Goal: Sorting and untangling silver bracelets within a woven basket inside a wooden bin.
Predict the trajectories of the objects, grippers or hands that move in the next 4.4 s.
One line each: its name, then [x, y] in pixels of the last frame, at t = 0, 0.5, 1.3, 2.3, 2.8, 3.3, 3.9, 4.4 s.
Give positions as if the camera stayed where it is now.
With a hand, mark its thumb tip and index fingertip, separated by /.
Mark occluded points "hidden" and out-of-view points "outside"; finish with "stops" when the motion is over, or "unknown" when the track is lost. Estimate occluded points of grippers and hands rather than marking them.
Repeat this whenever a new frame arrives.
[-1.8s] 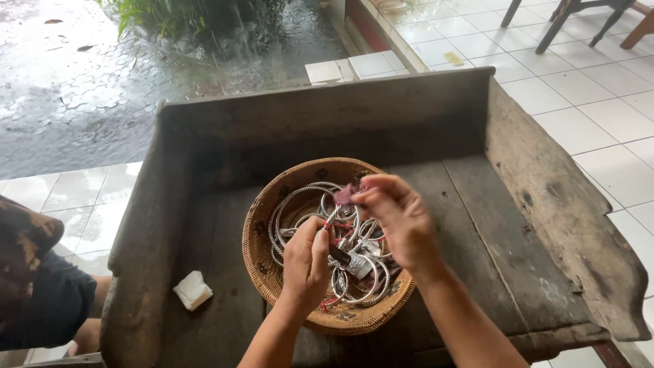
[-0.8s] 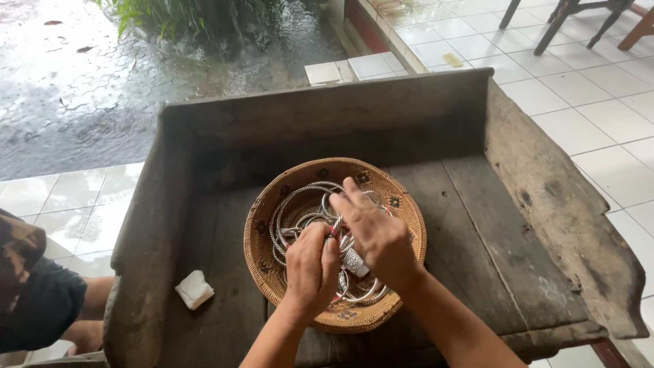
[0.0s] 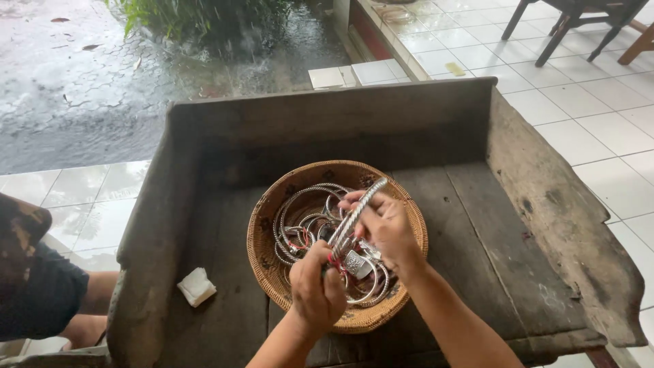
large twisted silver open bangle with turquoise ends: [354, 219] [341, 223] [356, 232] [326, 210] [336, 213] stops
small maroon polishing cloth: [349, 208] [343, 195] [364, 199] [361, 220] [348, 213] [338, 223] [339, 231] [341, 233]
left hand: [332, 268]/[339, 274] [330, 246]/[341, 259] [336, 288]/[336, 293] [289, 245]/[302, 255] [314, 229]/[323, 241] [326, 229]/[324, 230] [325, 229]/[318, 236] [330, 226]/[324, 227]
right hand: [355, 210]/[346, 202] [357, 230]/[346, 203] [359, 198]/[349, 195] [365, 210]/[352, 192] [369, 215]/[362, 203] [358, 227]/[346, 212] [361, 222]/[357, 213] [355, 228]/[348, 224]

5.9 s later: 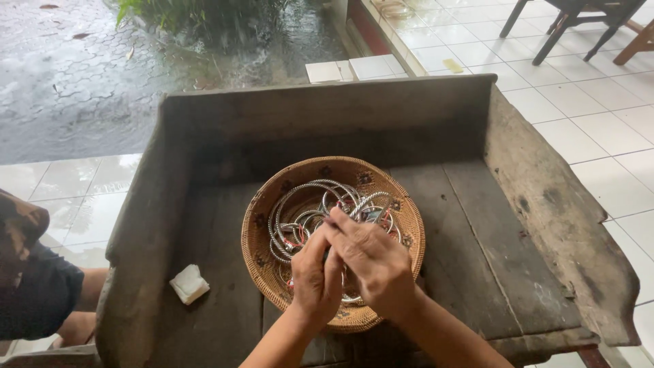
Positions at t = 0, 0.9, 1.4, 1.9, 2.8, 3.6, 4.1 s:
large twisted silver open bangle with turquoise ends: [361, 210] [356, 225] [355, 228] [347, 201] [348, 222] [357, 218] [371, 239]
small maroon polishing cloth: [331, 220] [357, 203] [360, 203] [378, 192] [336, 209] [365, 190] [344, 208]
left hand: [337, 245]/[347, 246] [344, 250]/[340, 265] [344, 262]/[337, 278] [303, 230]/[311, 223] [337, 235]/[345, 239] [338, 247]/[349, 248] [358, 295]/[362, 296]
right hand: [343, 252]/[329, 226] [379, 203]/[369, 194] [373, 202]/[372, 185] [386, 192]/[384, 183] [344, 218]/[334, 214] [380, 186]/[378, 172] [349, 204]/[341, 197]

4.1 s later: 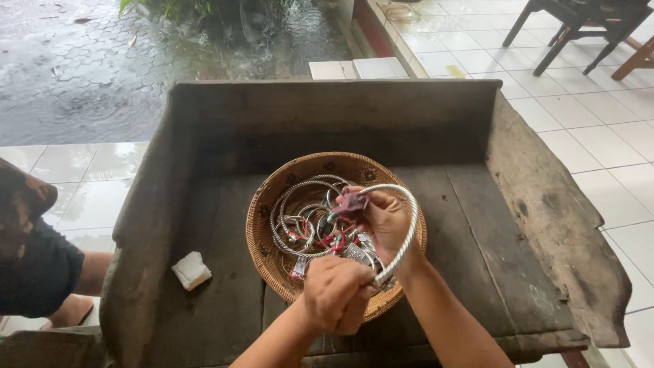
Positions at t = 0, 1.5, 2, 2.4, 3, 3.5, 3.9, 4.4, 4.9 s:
large twisted silver open bangle with turquoise ends: [378, 233] [402, 261] [402, 235] [413, 233] [409, 235] [412, 243] [402, 237] [393, 229] [400, 235]
small maroon polishing cloth: [352, 203] [367, 210] [347, 222] [366, 192] [359, 204] [389, 186] [375, 188] [342, 214] [355, 195]
left hand: [367, 285]/[370, 287] [351, 229]/[356, 225] [340, 226]/[367, 228] [351, 230]/[358, 253] [357, 229]/[371, 213] [354, 230]/[366, 257] [341, 222]/[354, 242] [335, 218]/[351, 236] [342, 221]/[350, 241]
right hand: [356, 200]/[349, 192] [368, 203]/[369, 193] [346, 218]/[346, 194] [368, 187]/[367, 177] [360, 201]/[361, 189] [392, 185]/[403, 173] [392, 190]/[384, 174] [345, 209]/[337, 203] [363, 192]/[366, 177]

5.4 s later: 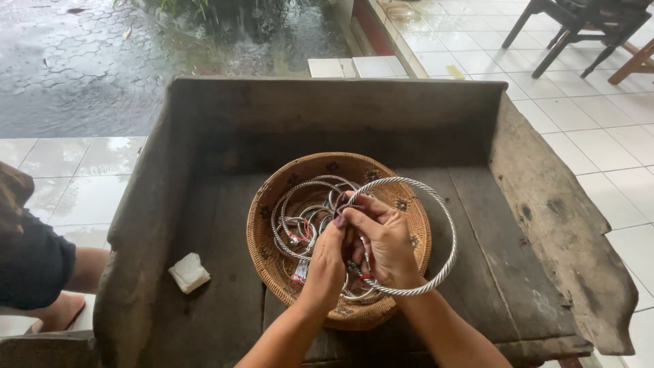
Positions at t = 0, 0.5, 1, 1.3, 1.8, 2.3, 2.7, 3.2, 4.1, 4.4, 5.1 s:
large twisted silver open bangle with turquoise ends: [399, 236] [409, 238] [409, 233] [410, 238] [412, 236] [404, 237] [410, 240] [402, 232] [402, 258] [399, 254] [388, 251]
small maroon polishing cloth: [344, 215] [381, 183] [375, 184] [373, 189] [391, 180] [344, 210] [390, 181] [346, 205] [348, 214] [363, 201] [355, 202]
left hand: [341, 219]/[354, 244] [348, 224]/[359, 247] [352, 226]/[361, 245] [349, 225]/[360, 248] [354, 226]/[362, 247] [346, 226]/[359, 251] [350, 228]/[360, 249] [342, 223]/[357, 241] stops
right hand: [347, 212]/[344, 200] [389, 187]/[393, 174] [384, 180]/[390, 167] [375, 190]/[374, 181] [396, 177]/[410, 162] [347, 209]/[346, 203] [395, 182]/[403, 169] [349, 205]/[348, 209] [344, 214]/[345, 199] [374, 192]/[379, 177] [365, 194]/[364, 183]

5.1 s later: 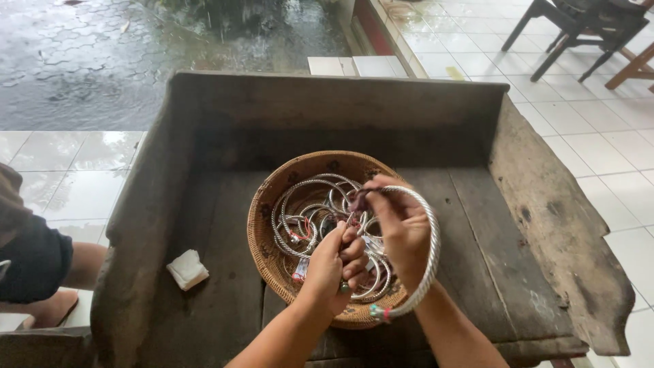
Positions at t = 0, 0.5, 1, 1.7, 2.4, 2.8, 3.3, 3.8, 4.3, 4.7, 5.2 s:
large twisted silver open bangle with turquoise ends: [392, 251] [390, 249] [421, 251] [412, 250] [401, 242] [402, 242] [414, 236] [396, 219] [386, 224] [384, 225] [406, 242]
small maroon polishing cloth: [361, 201] [339, 214] [382, 196] [378, 192] [369, 194] [372, 192] [385, 198] [369, 211] [371, 201] [355, 215] [398, 185]
left hand: [347, 221]/[347, 242] [345, 226]/[345, 240] [359, 230]/[368, 252] [349, 223]/[354, 247] [353, 226]/[351, 245] [351, 226]/[350, 244] [375, 240]/[388, 239] [374, 238]/[381, 248] [371, 242]/[382, 251] [363, 240]/[366, 250] [369, 244]/[381, 253]
right hand: [371, 194]/[370, 183] [341, 215]/[342, 203] [390, 194]/[392, 183] [387, 193]/[393, 179] [373, 193]/[376, 182] [382, 187]/[383, 181] [390, 190]/[388, 185] [367, 209]/[367, 193] [372, 197]/[370, 184] [354, 217]/[351, 202] [405, 186]/[420, 167]

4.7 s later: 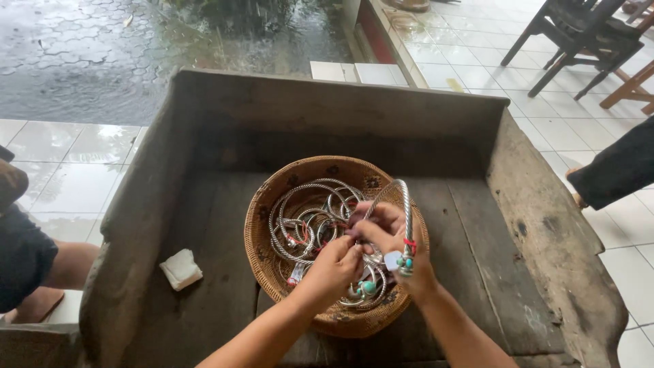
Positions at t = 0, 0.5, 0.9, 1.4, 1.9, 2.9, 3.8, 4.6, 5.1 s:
large twisted silver open bangle with turquoise ends: [385, 233] [408, 252] [401, 253] [403, 256] [428, 265] [415, 257] [404, 248] [354, 236] [358, 230]
small maroon polishing cloth: [357, 222] [403, 194] [362, 218] [349, 220] [411, 201] [405, 202] [373, 206] [366, 210] [372, 212]
left hand: [363, 248]/[366, 258] [370, 252]/[381, 261] [360, 247]/[369, 257] [356, 243]/[360, 256] [373, 250]/[380, 258] [368, 249]/[379, 249] [361, 240]/[369, 246] [364, 243]/[375, 249] [370, 252]/[383, 264]
right hand: [356, 224]/[353, 208] [409, 195]/[426, 178] [367, 215]/[372, 195] [352, 229]/[358, 206] [423, 199]/[439, 177] [419, 196]/[416, 191] [380, 199]/[383, 192] [360, 211]/[362, 201] [376, 207]/[381, 191]

